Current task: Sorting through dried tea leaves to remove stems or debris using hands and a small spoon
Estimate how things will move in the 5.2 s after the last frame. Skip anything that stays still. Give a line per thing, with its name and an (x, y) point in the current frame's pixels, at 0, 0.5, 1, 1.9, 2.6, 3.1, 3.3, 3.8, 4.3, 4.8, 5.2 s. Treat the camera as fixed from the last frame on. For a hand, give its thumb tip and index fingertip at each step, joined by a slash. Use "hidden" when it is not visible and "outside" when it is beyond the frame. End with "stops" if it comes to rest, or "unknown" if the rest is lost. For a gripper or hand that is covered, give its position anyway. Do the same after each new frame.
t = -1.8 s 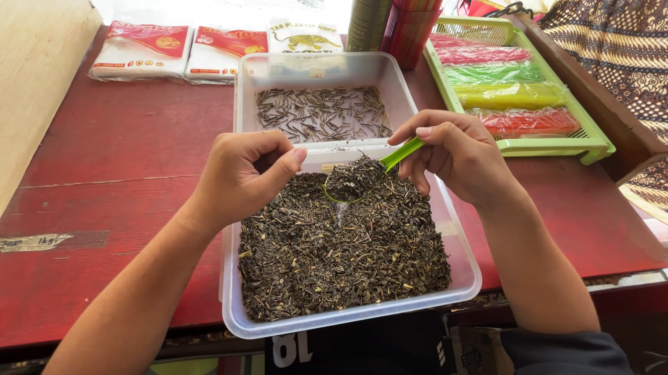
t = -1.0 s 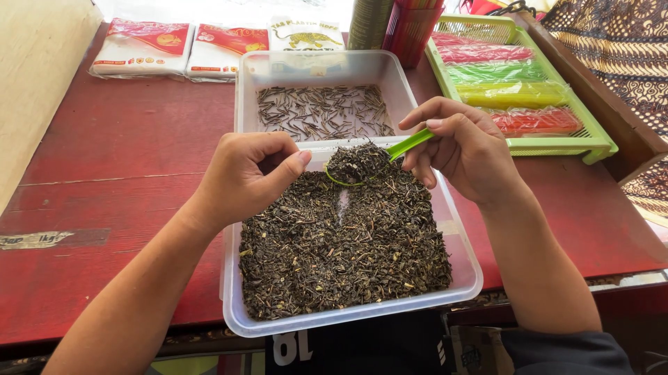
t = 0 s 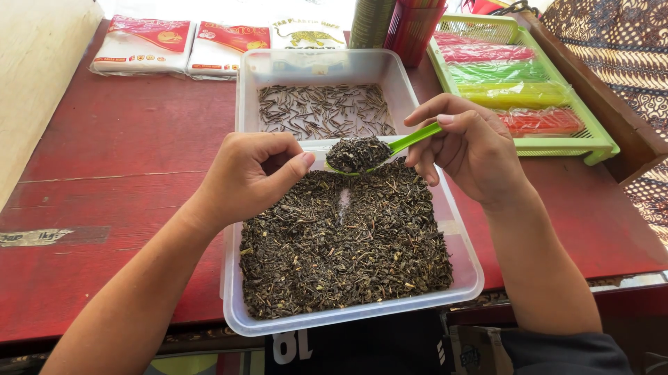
green plastic spoon: (385, 150) (384, 151) (365, 191) (348, 200) (358, 183) (384, 167) (380, 162) (386, 195) (375, 206) (368, 206) (385, 179)
right hand: (443, 120)/(411, 118) (444, 121)/(411, 119) (419, 135)/(403, 131) (359, 197)/(355, 194) (370, 187)/(364, 186) (377, 166)/(386, 164) (377, 167)/(381, 169) (373, 167)/(377, 186) (368, 183)/(368, 196) (372, 180)/(367, 194) (408, 130)/(398, 147)

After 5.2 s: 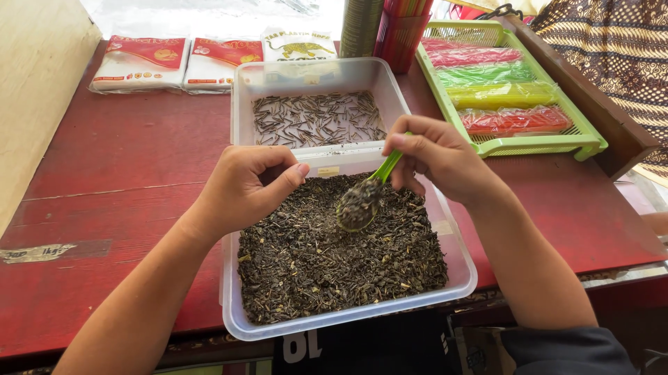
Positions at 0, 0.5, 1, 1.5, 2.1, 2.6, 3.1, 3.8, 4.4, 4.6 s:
green plastic spoon: (376, 182) (418, 139) (397, 158) (390, 162) (359, 173) (358, 173) (357, 174) (382, 164) (368, 169) (368, 174)
left hand: (301, 167)/(293, 187) (300, 167)/(292, 188) (302, 167)/(291, 187) (302, 170)/(292, 189) (321, 209)/(333, 145) (319, 213)/(339, 186) (316, 208)/(335, 193) (315, 205)/(320, 197) (316, 195)/(317, 194) (316, 195)/(316, 195)
right hand: (395, 135)/(386, 151) (452, 83)/(434, 104) (423, 106)/(411, 124) (415, 106)/(404, 127) (389, 127)/(380, 143) (389, 132)/(375, 143) (385, 137)/(373, 146) (408, 122)/(398, 134) (402, 135)/(390, 140) (396, 141)/(385, 147)

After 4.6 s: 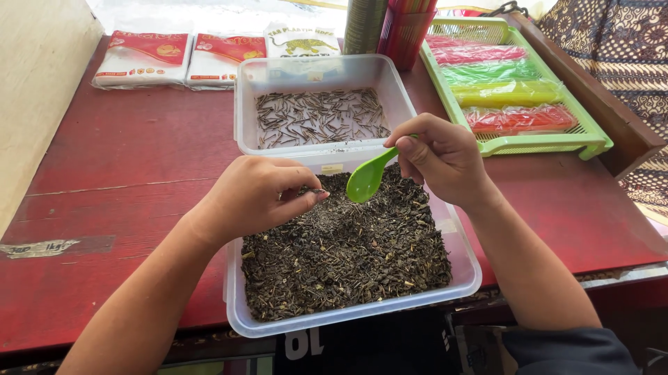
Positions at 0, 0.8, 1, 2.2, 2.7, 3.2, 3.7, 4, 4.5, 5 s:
green plastic spoon: (373, 172) (367, 176) (359, 183) (357, 188) (358, 188) (357, 188) (358, 187) (357, 187) (356, 188) (351, 193)
right hand: (401, 138)/(391, 145) (376, 157)/(370, 163) (373, 167)/(367, 177) (368, 168)/(366, 180) (368, 167)/(366, 179) (367, 169)/(366, 179) (367, 168)/(365, 179) (367, 169)/(366, 179) (365, 170)/(361, 179) (364, 181)/(357, 194)

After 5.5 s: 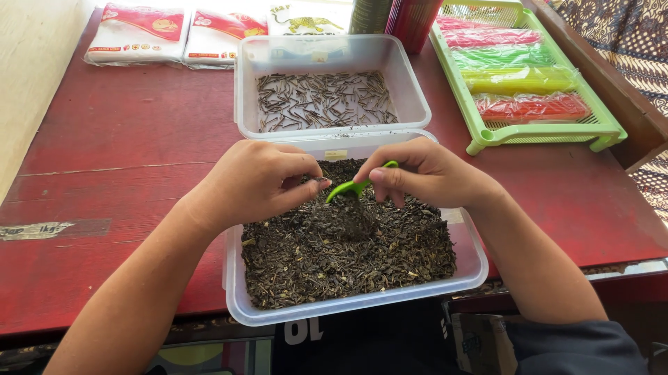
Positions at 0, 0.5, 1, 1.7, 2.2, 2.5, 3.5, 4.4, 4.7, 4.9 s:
green plastic spoon: (357, 185) (349, 181) (348, 183) (358, 175) (355, 174) (354, 174) (343, 203) (381, 210) (334, 216) (345, 203)
small dried tea stem: (319, 179) (321, 174) (316, 168) stops
left hand: (319, 181)/(318, 181) (323, 179)/(317, 178) (317, 172)/(312, 172) (314, 168)/(306, 170) stops
right hand: (374, 173)/(362, 185) (380, 179)/(361, 183) (364, 181)/(344, 183) (374, 175)/(350, 170) (367, 181)/(348, 170) (367, 178)/(347, 167) (367, 194)/(343, 208) (400, 196)/(387, 214) (368, 202)/(363, 219) (366, 203)/(375, 202)

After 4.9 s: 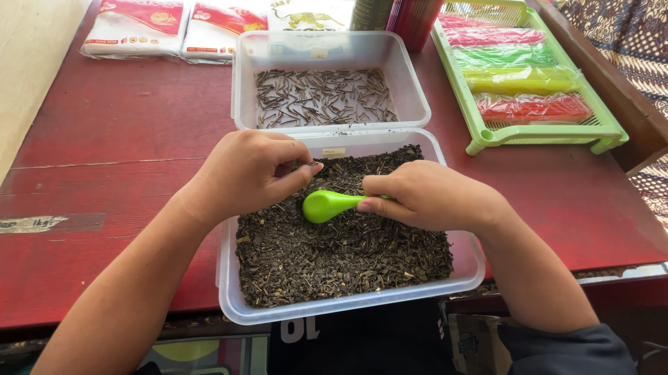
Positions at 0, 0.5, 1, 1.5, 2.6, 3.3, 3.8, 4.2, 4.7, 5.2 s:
green plastic spoon: (342, 202) (341, 173) (278, 185) (299, 191) (295, 241) (340, 225) (341, 221) (341, 220) (349, 191) (371, 178)
small dried tea stem: (313, 164) (290, 134) (274, 137) (273, 134) (267, 126) (297, 165) hidden hidden hidden hidden
left hand: (311, 169)/(305, 168) (294, 138)/(281, 154) (283, 135)/(263, 154) (283, 132)/(262, 153) (273, 120)/(255, 145) (304, 163)/(275, 183) (313, 204)/(303, 191) (312, 205)/(304, 192) (306, 209)/(301, 200) (299, 207)/(292, 206)
right hand: (364, 203)/(373, 202) (370, 179)/(384, 187) (293, 181)/(304, 172) (315, 192)/(305, 190) (315, 247)/(296, 243) (357, 226)/(338, 212) (358, 222)/(347, 207) (358, 219)/(347, 205) (365, 188)/(357, 175) (376, 171)/(392, 168)

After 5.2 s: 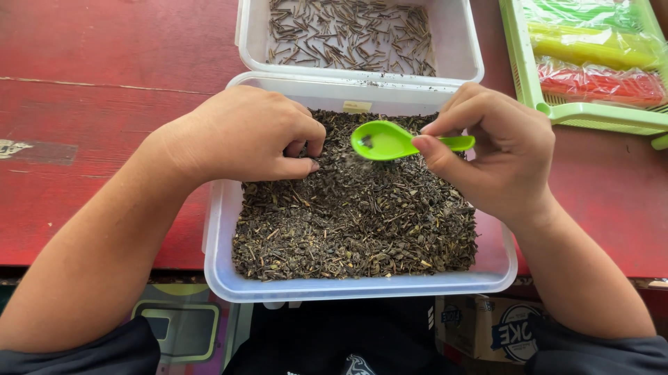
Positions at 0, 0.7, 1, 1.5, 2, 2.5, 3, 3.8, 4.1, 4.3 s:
green plastic spoon: (407, 143) (427, 135) (434, 159) (424, 171) (411, 185) (417, 171) (405, 146) (405, 144) stops
left hand: (308, 165)/(299, 163) (307, 166)/(292, 160) (309, 166)/(292, 160) (311, 167)/(292, 159) (311, 166)/(291, 158) (314, 163)/(295, 157) (336, 178)/(351, 167) (350, 185)/(352, 182) (348, 185)/(351, 184) (345, 171)/(354, 173)
right hand: (414, 134)/(437, 133) (469, 112)/(458, 106) (489, 135)/(466, 130) (462, 154)/(440, 153) (435, 163)/(421, 165) (441, 116)/(431, 130) (447, 91)/(442, 110) stops

